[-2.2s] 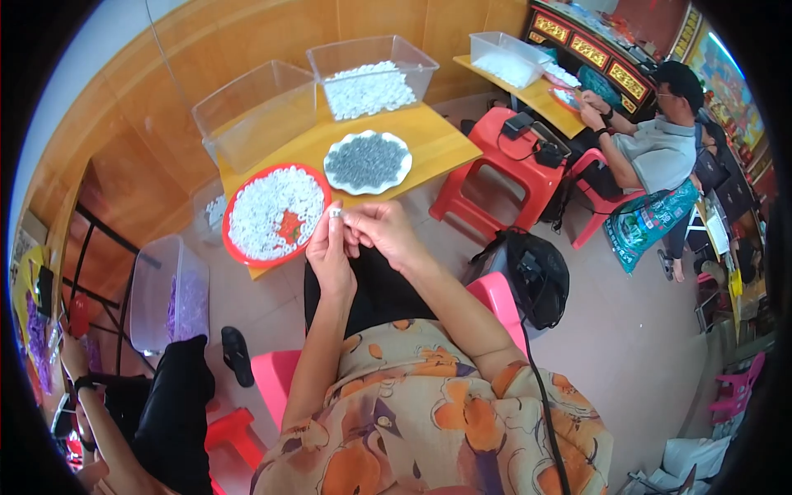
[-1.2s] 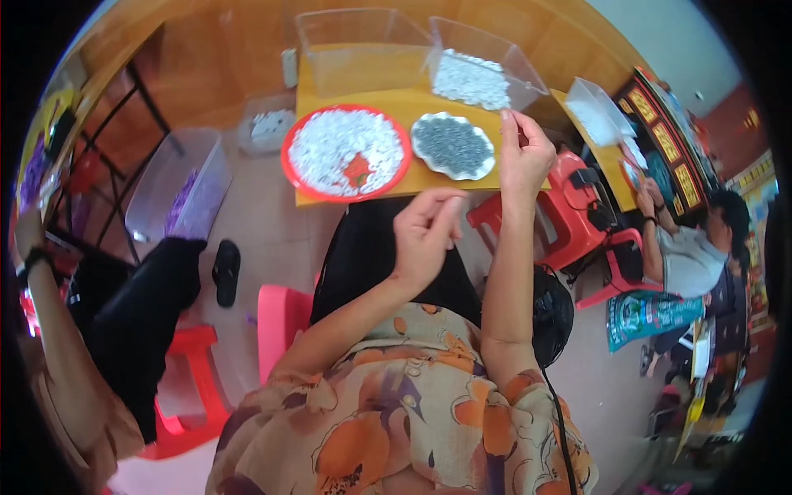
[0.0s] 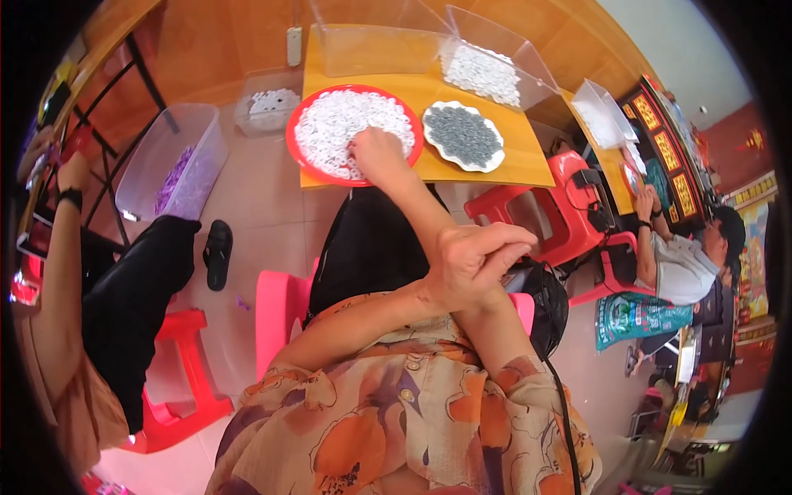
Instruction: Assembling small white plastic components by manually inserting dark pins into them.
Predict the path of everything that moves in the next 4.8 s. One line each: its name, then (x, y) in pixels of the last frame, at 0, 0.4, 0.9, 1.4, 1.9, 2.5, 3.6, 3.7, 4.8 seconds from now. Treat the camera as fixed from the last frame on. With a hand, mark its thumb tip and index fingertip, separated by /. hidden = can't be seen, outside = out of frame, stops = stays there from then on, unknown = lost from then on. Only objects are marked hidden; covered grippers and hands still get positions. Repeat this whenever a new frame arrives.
small white plastic component: hidden hidden (499, 185) (481, 177) (465, 169) (473, 180) (475, 186) (474, 186) (477, 178)
small dark pin: hidden hidden hidden hidden hidden (503, 149) (475, 175) (474, 175) (485, 178)
left hand: (519, 256)/(529, 246) (516, 226)/(524, 214) (474, 173)/(490, 174) (460, 176)/(456, 161) (454, 172)/(453, 163) (465, 190)/(464, 176) stops
right hand: (357, 160)/(358, 159) (387, 146)/(393, 145) (512, 201)/(516, 196) (514, 181)/(512, 173) (490, 166)/(492, 163) (505, 152)/(501, 149) (478, 182)/(472, 173) (477, 182)/(471, 173) (489, 185)/(484, 182)

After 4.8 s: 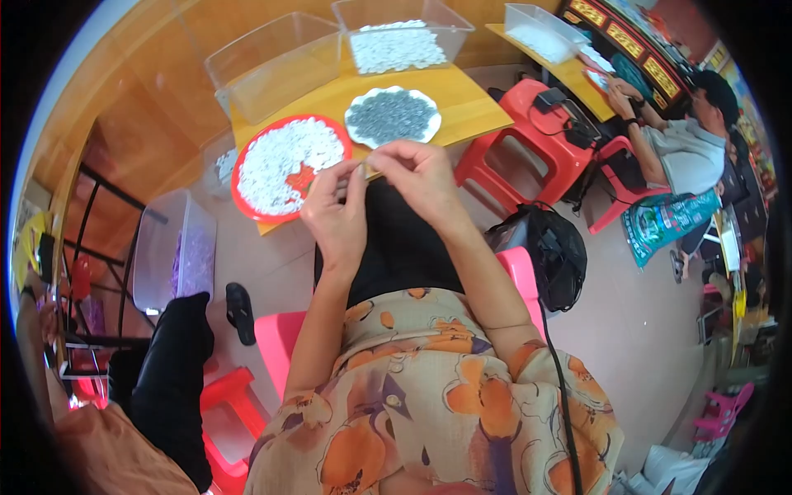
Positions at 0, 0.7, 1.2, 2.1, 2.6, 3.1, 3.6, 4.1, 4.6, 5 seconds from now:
small dark pin: (369, 163) (374, 158) (378, 154) (366, 172) (370, 169) (374, 166) (380, 167) (383, 168) (383, 169) (381, 174)
left hand: (359, 180)/(355, 174) (348, 177)/(353, 175) (361, 178)/(367, 176) (352, 178)/(344, 169) (362, 178)/(357, 169) (356, 176)/(357, 165) (367, 179)/(366, 165) (371, 179)/(368, 166) (372, 181)/(369, 167) (372, 184)/(370, 172)
right hand: (375, 169)/(372, 168) (401, 135)/(400, 131) (389, 159)/(381, 159) (373, 183)/(369, 176) (374, 181)/(369, 178) (383, 177)/(375, 167) (387, 176)/(382, 152) (390, 176)/(384, 151) (390, 178)/(384, 151) (384, 182)/(380, 154)

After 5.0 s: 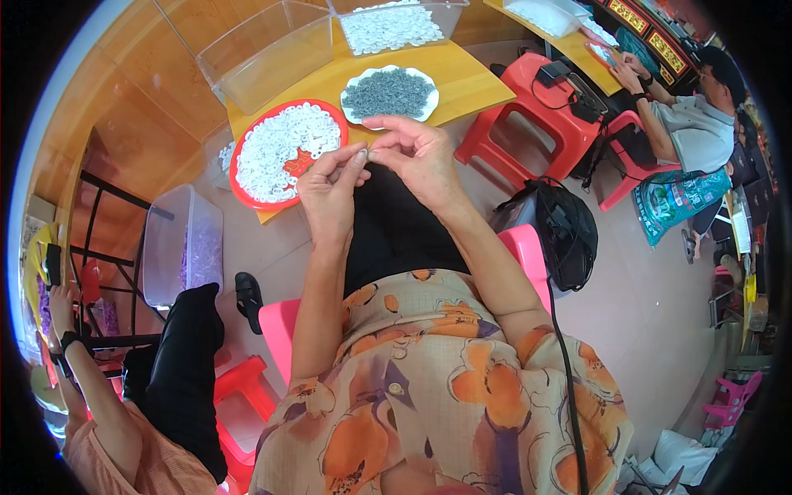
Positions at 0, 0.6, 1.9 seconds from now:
small white plastic component: (364, 152) (362, 150) (237, 161)
left hand: (361, 165)/(359, 153) (358, 164)/(355, 152) (235, 172)/(235, 163)
right hand: (372, 162)/(366, 134) (376, 159)/(375, 157) (315, 159)/(313, 153)

